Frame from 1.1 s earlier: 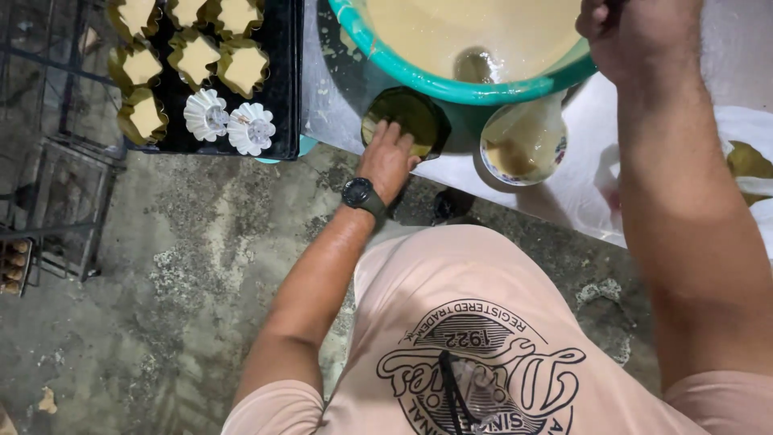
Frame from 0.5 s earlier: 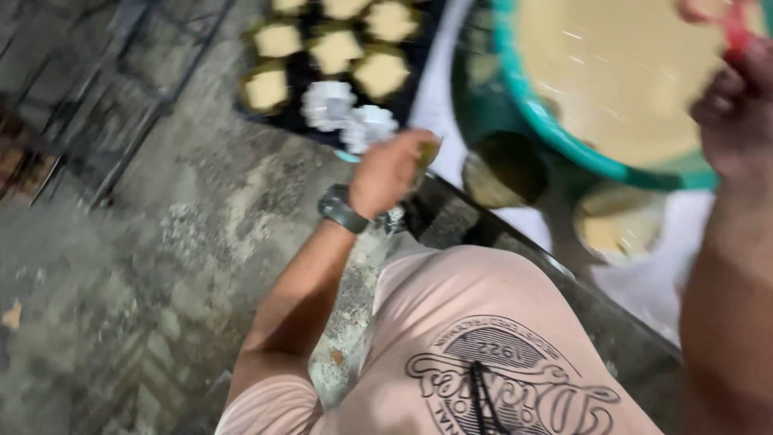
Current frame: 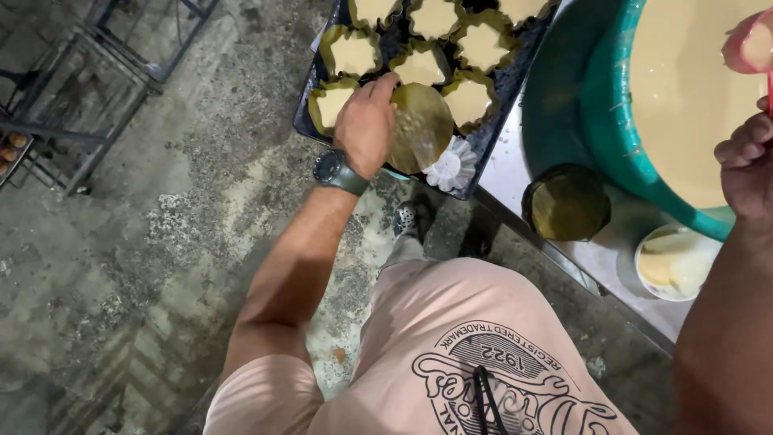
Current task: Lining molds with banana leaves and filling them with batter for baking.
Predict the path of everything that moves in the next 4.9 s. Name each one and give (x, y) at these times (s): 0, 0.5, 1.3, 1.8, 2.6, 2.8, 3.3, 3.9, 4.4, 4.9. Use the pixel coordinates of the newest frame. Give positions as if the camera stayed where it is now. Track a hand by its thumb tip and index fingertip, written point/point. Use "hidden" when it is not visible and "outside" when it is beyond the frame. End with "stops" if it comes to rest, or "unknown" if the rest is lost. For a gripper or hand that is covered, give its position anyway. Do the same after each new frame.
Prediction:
red measuring scoop: (754, 46) (755, 53) (617, 74) (606, 103) (424, 104) (424, 103) (422, 84) (414, 91) (418, 55) hidden
round banana leaf liner: (418, 126) (407, 127) (392, 114) (395, 111) (388, 110) stops
left hand: (389, 107)/(393, 74) (406, 150)/(421, 124) (378, 143)/(386, 131) (376, 139)/(382, 130) (430, 153)/(381, 84) (433, 157)/(381, 84) (433, 150)/(387, 72) (434, 154)/(374, 69) (415, 184)/(411, 170) (499, 201)/(505, 161)
right hand: outside/(767, 124) outside (656, 102)/(649, 91) (647, 122)/(636, 127) (468, 133)/(465, 121) (479, 144)/(461, 118) (483, 124)/(466, 104) (469, 129)/(454, 105) (465, 78)/(460, 89) outside

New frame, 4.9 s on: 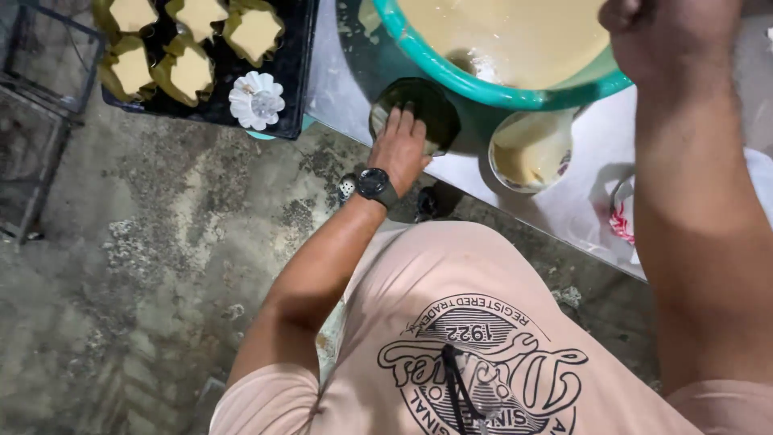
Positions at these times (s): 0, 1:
left hand: (429, 164)/(421, 122) (413, 165)/(410, 141)
right hand: outside outside/(635, 4)

